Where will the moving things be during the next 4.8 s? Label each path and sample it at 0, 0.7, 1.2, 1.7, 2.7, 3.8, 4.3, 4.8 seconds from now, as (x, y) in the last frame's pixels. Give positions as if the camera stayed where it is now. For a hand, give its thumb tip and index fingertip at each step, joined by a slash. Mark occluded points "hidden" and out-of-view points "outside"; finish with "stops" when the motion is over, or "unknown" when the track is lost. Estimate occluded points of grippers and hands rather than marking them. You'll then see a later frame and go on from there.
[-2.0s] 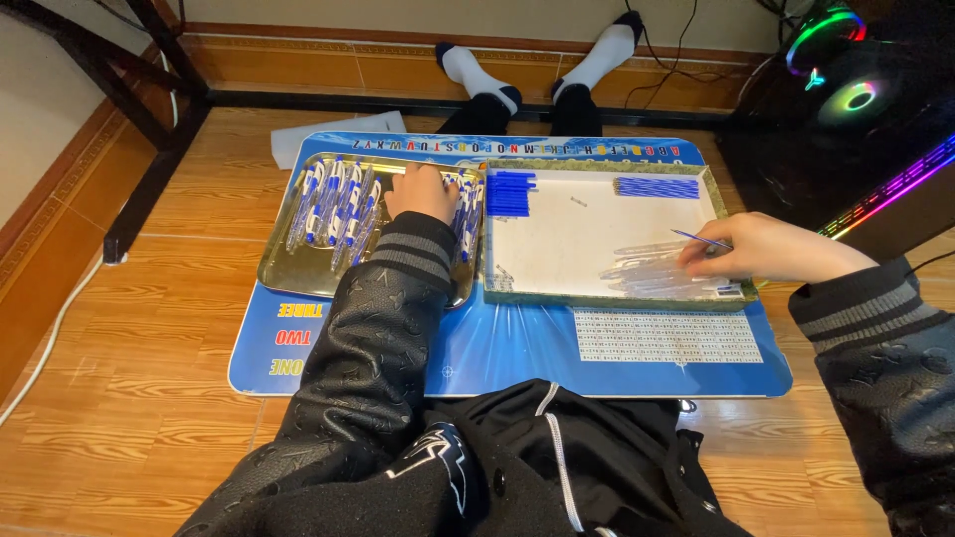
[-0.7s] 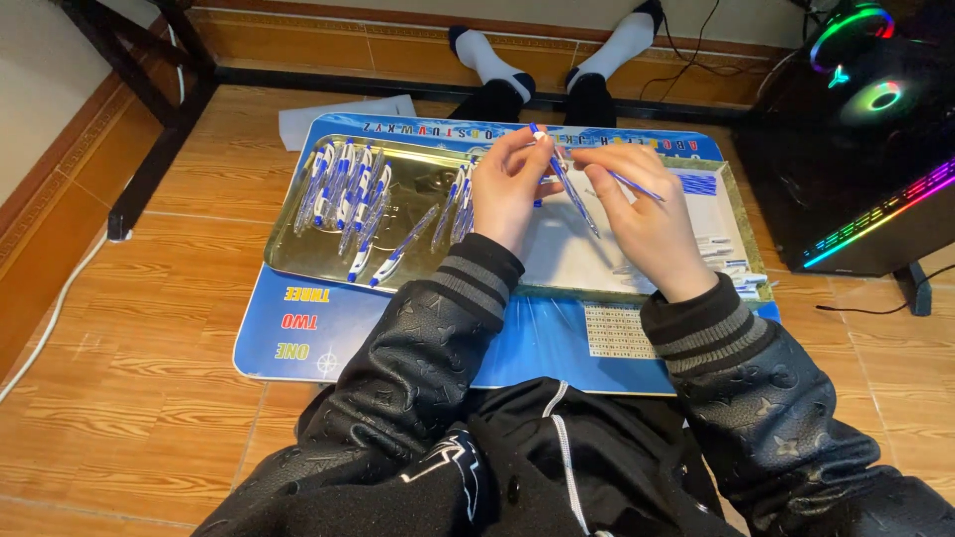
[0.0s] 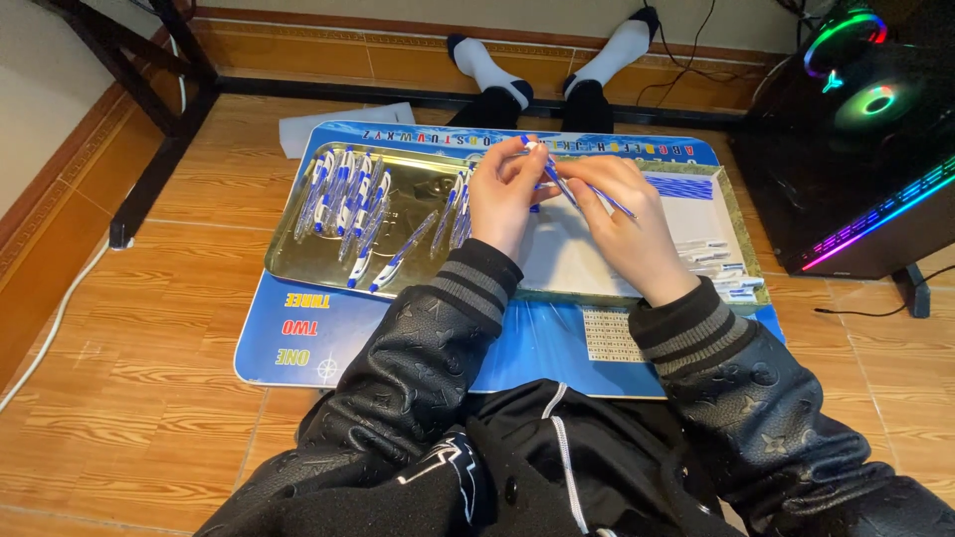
thin blue ink refill: (600, 194) (638, 157) (654, 151) (668, 118) hidden hidden (565, 135) (648, 126)
clear pen with white clip: (560, 182) (573, 187) (573, 194) (584, 213) (573, 216) (572, 217) (549, 181) (567, 146)
left hand: (544, 147)/(531, 141) (582, 171)/(575, 165) (586, 172)/(580, 169) (607, 192)/(603, 186) (593, 181)/(594, 206) (592, 179)/(600, 184) (539, 156)/(537, 130) (507, 143)/(512, 142)
right hand: (573, 180)/(555, 170) (610, 151)/(584, 166) (634, 139)/(601, 136) (624, 133)/(606, 138) (536, 172)/(535, 179) (520, 170)/(525, 166) (555, 152)/(549, 163) (605, 145)/(600, 140)

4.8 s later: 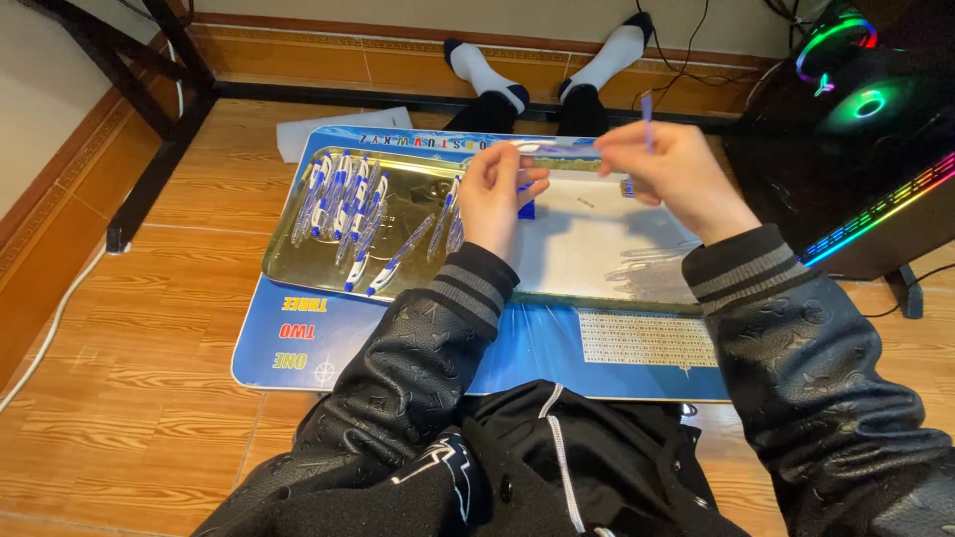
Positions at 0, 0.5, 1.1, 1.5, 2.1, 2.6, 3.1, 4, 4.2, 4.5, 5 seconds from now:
thin blue ink refill: (648, 131) (647, 93) (667, 88) (678, 91) (552, 255) (549, 257) (646, 127) (675, 171) (684, 166) (717, 197) (723, 251)
clear pen with white clip: (567, 151) (608, 113) (648, 58) (638, 91) (536, 263) (533, 263) (629, 131) (680, 174) (692, 169) (719, 205) (687, 277)
thin blue ink refill: hidden hidden (599, 141) (540, 111) (478, 103) (478, 104) (597, 144) (657, 183) hidden hidden hidden
left hand: (508, 148)/(513, 147) (583, 198)/(587, 196) (588, 202)/(590, 201) (545, 174)/(547, 171) (504, 151)/(502, 154) (503, 152)/(501, 155) (581, 200)/(583, 199) (584, 234)/(583, 234) stops
right hand: (605, 150)/(600, 145) (609, 106)/(594, 109) (624, 96)/(603, 98) (620, 136)/(609, 141) (543, 289)/(542, 294) (540, 288)/(546, 298) (609, 127)/(597, 139) (685, 189)/(694, 179) (689, 186)/(701, 165) (707, 211)/(698, 184) (707, 279)/(714, 278)

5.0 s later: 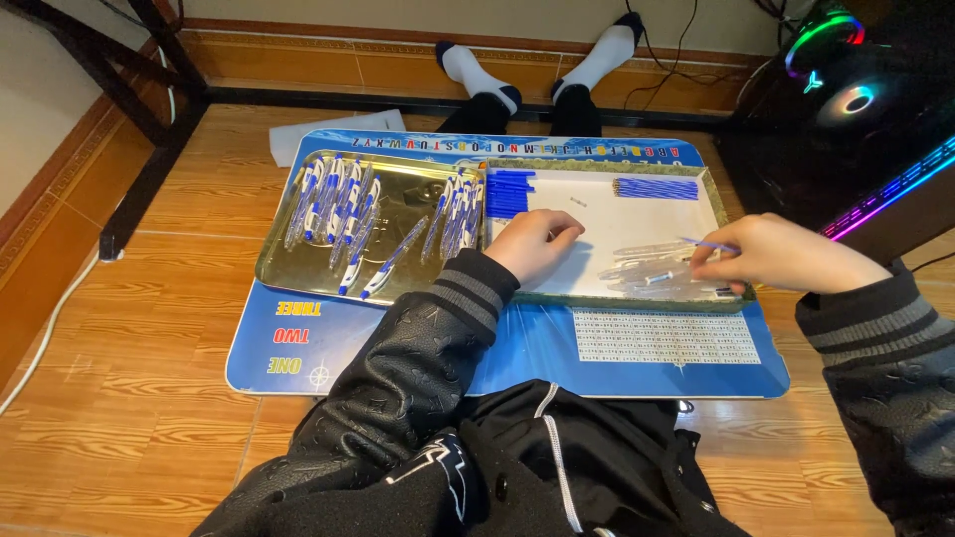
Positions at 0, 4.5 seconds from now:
left hand: (574, 233)/(576, 234) (442, 132)/(429, 109)
right hand: (698, 274)/(705, 273) (893, 193)/(913, 150)

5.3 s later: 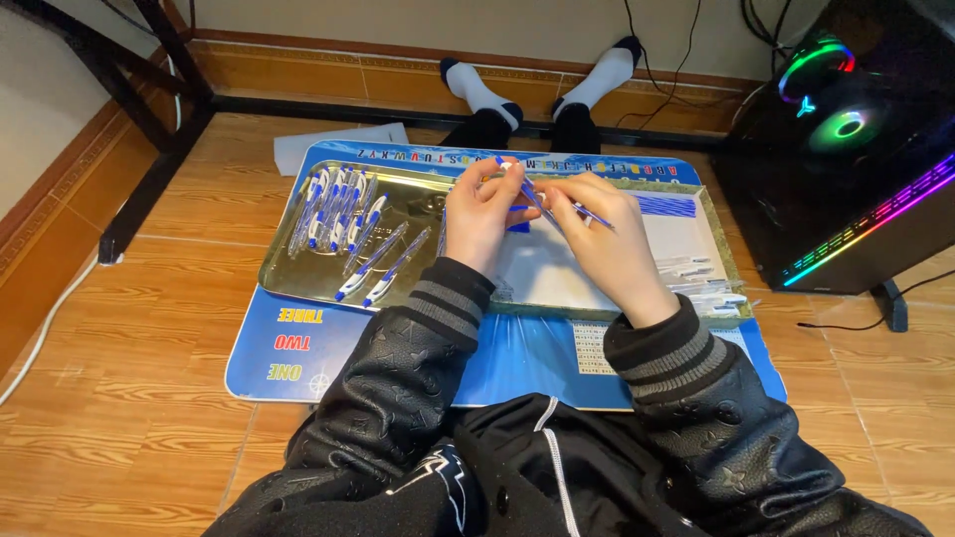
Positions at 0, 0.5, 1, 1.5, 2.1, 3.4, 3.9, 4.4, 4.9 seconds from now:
thin blue ink refill: (585, 212) (616, 178) (645, 171) (572, 177) hidden (562, 183) (685, 138) (624, 137) (819, 43)
clear pen with white clip: (534, 198) (559, 209) (558, 236) (529, 191) (528, 187) (527, 196) (578, 166) (567, 160) (703, 66)
left hand: (515, 167)/(509, 164) (555, 194)/(550, 188) (574, 220)/(569, 210) (526, 177)/(537, 203) (525, 176)/(537, 200) (510, 176)/(499, 160) (530, 182)/(533, 182) (563, 230)/(562, 231) (561, 233)/(562, 237)
right hand: (551, 192)/(537, 188) (594, 172)/(576, 178) (595, 176)/(586, 175) (577, 191)/(577, 172) (528, 205)/(535, 198) (539, 196)/(535, 221) (625, 153)/(618, 146) (569, 147)/(562, 146) (751, 24)/(741, 24)

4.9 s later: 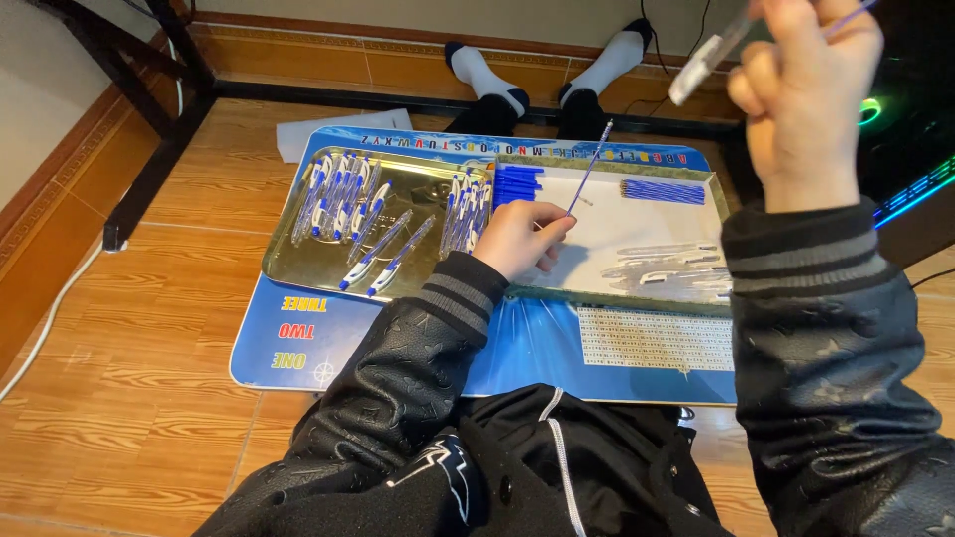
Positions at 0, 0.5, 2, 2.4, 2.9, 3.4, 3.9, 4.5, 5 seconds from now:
thin blue ink refill: (843, 21) (706, 250) (674, 153) (601, 209) (533, 261) (528, 262) (574, 219) (643, 154) (675, 170)
clear pen with white clip: (719, 48) (683, 268) hidden hidden hidden hidden hidden hidden hidden
thin blue ink refill: (589, 170) (564, 145) (594, 174) (545, 120) (471, 105) (476, 107) (526, 115) (588, 166) (657, 182)
left hand: (569, 223)/(570, 227) (562, 203)/(565, 207) (570, 217)/(574, 210) (541, 189)/(544, 183) (506, 162)/(510, 161) (508, 168)/(513, 167) (536, 184)/(539, 183) (560, 216)/(565, 205) (554, 223)/(558, 219)
right hand: (770, 3)/(760, 3) (670, 274)/(669, 266) (614, 151)/(607, 139) (591, 196)/(587, 193) (526, 285)/(520, 284) (519, 287)/(520, 289) (574, 192)/(567, 206) (591, 167)/(591, 154) (679, 183)/(675, 171)

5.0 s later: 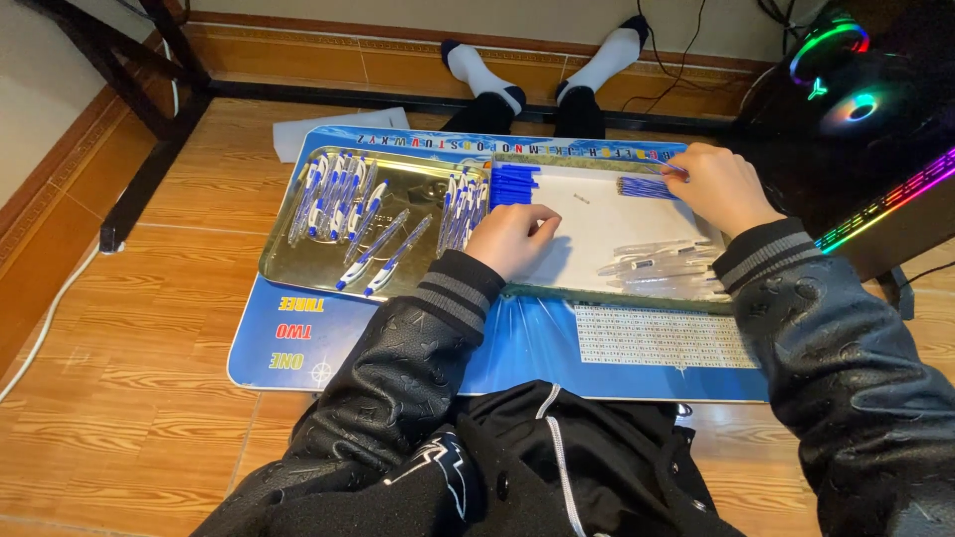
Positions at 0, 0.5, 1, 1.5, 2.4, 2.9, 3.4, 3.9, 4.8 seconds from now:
thin blue ink refill: (671, 167) (676, 175) (711, 142) (690, 143) (675, 169) (651, 177) (608, 196) (615, 182) (630, 180)
clear pen with white clip: hidden hidden hidden hidden (451, 176) (554, 176) (555, 183) (560, 195) (562, 188)
left hand: (551, 220)/(555, 216) (548, 219)/(553, 217) (458, 187)/(440, 173) (459, 197)/(442, 199) (447, 186)/(442, 185) (551, 162)/(544, 151) (547, 170)/(537, 161) (555, 174)/(541, 163) (557, 186)/(552, 164)
right hand: (676, 180)/(672, 168) (681, 191)/(679, 181) (696, 158)/(685, 161) (674, 164)/(666, 167) (660, 162)/(650, 184) (616, 163)/(592, 160) (580, 184)/(564, 171) (590, 175)/(569, 169) (595, 175)/(574, 168)

